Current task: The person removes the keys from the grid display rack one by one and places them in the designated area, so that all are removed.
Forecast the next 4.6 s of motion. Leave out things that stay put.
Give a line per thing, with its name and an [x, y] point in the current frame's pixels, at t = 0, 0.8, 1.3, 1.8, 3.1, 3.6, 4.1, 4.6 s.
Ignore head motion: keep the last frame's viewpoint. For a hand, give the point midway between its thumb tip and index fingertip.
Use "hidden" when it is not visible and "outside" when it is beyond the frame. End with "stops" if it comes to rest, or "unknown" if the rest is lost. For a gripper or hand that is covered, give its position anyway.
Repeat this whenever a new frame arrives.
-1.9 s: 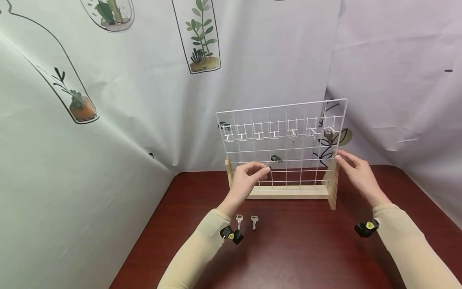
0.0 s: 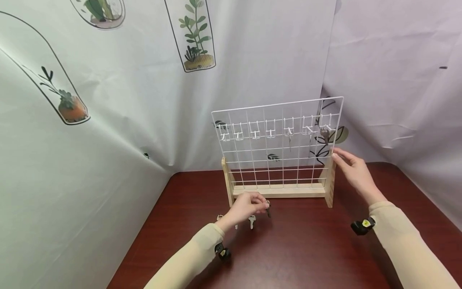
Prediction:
silver key: [268, 208] [269, 217] [269, 218] [270, 221] stops
left hand: [266, 208] [265, 217] [266, 218] [268, 222] stops

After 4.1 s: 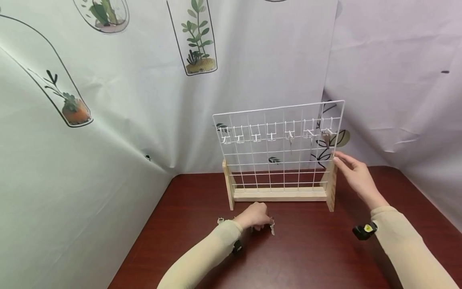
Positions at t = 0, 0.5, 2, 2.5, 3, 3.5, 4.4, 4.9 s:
left hand: [267, 227] [266, 228] [281, 196] [283, 179] [284, 164] [286, 152] [292, 142] [292, 144]

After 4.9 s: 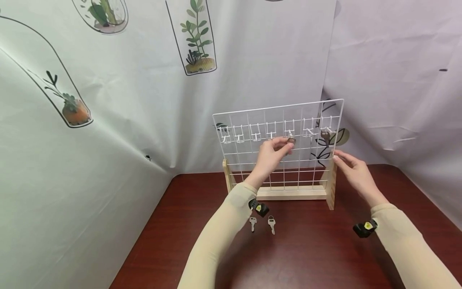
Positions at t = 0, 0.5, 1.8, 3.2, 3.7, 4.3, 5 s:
silver key: [292, 143] [291, 144] [292, 146] [285, 176] [284, 187] [283, 197] [282, 204]
left hand: [292, 143] [292, 146] [293, 144] [287, 178] [286, 188] [283, 198] [282, 204]

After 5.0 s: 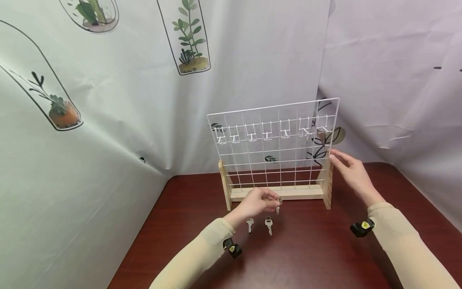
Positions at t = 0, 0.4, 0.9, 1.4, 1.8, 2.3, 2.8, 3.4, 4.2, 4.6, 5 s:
silver key: [279, 205] [279, 206] [279, 207] [280, 206] [285, 215] [287, 219] [289, 222] [287, 223] [285, 224] [286, 226] [288, 228]
left hand: [279, 205] [279, 206] [279, 205] [278, 204] [282, 213] [285, 219] [287, 220] [285, 221] [282, 222] stops

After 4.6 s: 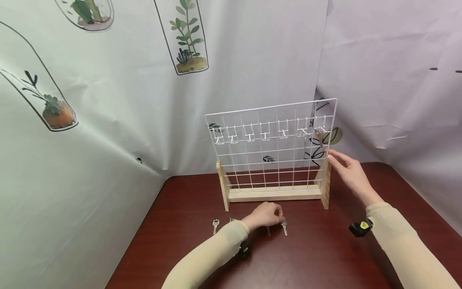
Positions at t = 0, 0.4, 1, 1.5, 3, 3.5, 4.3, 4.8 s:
left hand: [280, 222] [280, 223] [279, 221] [279, 216] [291, 183] [295, 170] [303, 155] [307, 149]

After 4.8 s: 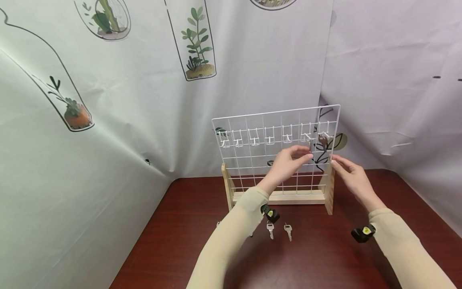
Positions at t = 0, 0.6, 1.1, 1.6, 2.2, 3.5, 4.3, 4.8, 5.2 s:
silver key: [309, 144] [311, 145] [312, 147] [311, 148] [310, 150] [312, 149] [314, 153] [311, 164] [307, 172]
left hand: [311, 153] [311, 148] [313, 145] [313, 145] [310, 144] [311, 144] [314, 149] [312, 159] [307, 167]

